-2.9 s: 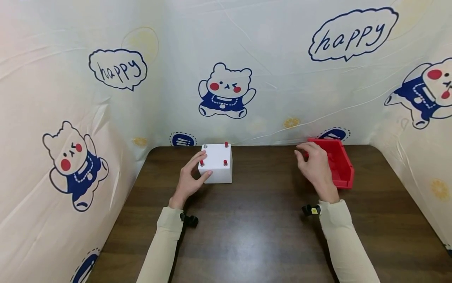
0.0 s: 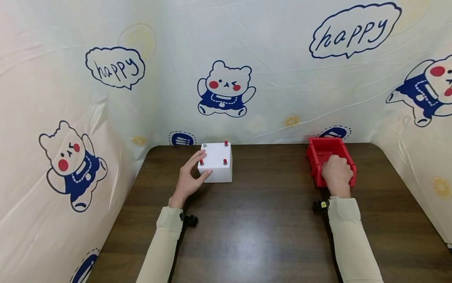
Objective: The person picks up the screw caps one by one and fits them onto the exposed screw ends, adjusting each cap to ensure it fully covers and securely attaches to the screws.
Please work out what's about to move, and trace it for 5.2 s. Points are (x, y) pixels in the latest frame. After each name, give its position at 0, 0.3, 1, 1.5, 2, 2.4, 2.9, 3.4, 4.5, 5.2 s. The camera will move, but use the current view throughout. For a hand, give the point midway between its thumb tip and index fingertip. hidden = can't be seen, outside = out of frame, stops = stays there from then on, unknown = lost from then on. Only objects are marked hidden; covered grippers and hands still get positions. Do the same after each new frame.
small red screw cap: hidden hidden hidden (327, 158) (327, 157) (327, 156) (327, 154) (325, 153) (321, 149) (315, 147)
right hand: (323, 167) (322, 167) (321, 163) (320, 159) (320, 159) (321, 157) (322, 154) (321, 153) (317, 147) (311, 146)

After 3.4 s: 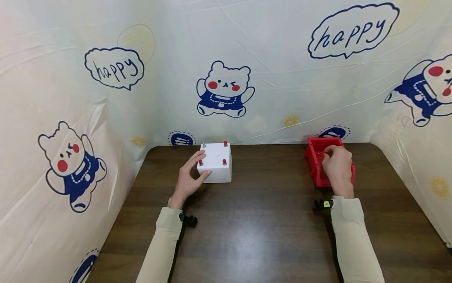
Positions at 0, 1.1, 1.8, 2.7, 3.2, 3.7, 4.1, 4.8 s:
small red screw cap: (324, 153) (320, 149) (314, 147) (307, 148) (304, 148) (297, 149) (295, 150) (285, 150)
right hand: (320, 153) (316, 147) (310, 146) (302, 147) (299, 148) (292, 149) (289, 150) (280, 150)

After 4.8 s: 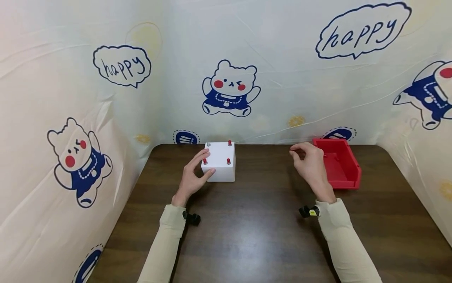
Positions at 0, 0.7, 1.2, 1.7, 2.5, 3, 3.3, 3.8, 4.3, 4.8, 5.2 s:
small red screw cap: (290, 150) (283, 148) (277, 148) (271, 147) (266, 149) (261, 147) (258, 145) (254, 140) (252, 137) (248, 134) (245, 131)
right hand: (285, 151) (277, 149) (272, 149) (265, 149) (260, 150) (255, 148) (252, 146) (248, 140) (245, 137) (241, 134) (238, 131)

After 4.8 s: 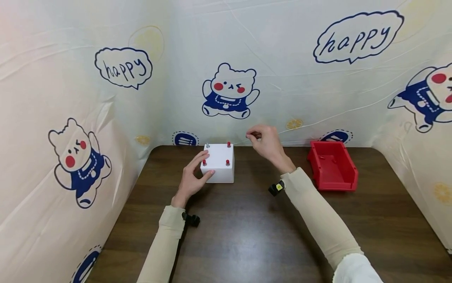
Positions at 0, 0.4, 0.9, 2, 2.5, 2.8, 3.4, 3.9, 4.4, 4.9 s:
small red screw cap: (247, 135) (244, 133) (242, 130) (228, 127) (224, 127) (223, 128) (219, 129) (216, 131) (214, 132) (211, 134)
right hand: (241, 135) (238, 133) (234, 130) (221, 127) (217, 127) (215, 128) (211, 129) (209, 130) (207, 131) (204, 134)

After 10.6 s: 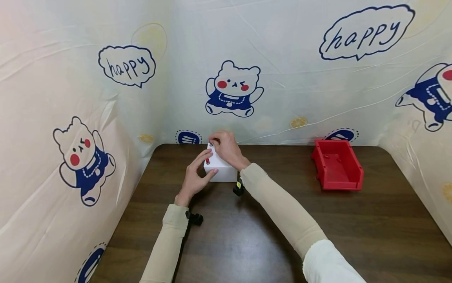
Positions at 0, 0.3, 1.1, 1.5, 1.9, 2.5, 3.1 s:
right hand: (203, 140) (203, 141) (203, 141) (203, 142) (203, 142) (206, 144) (218, 146)

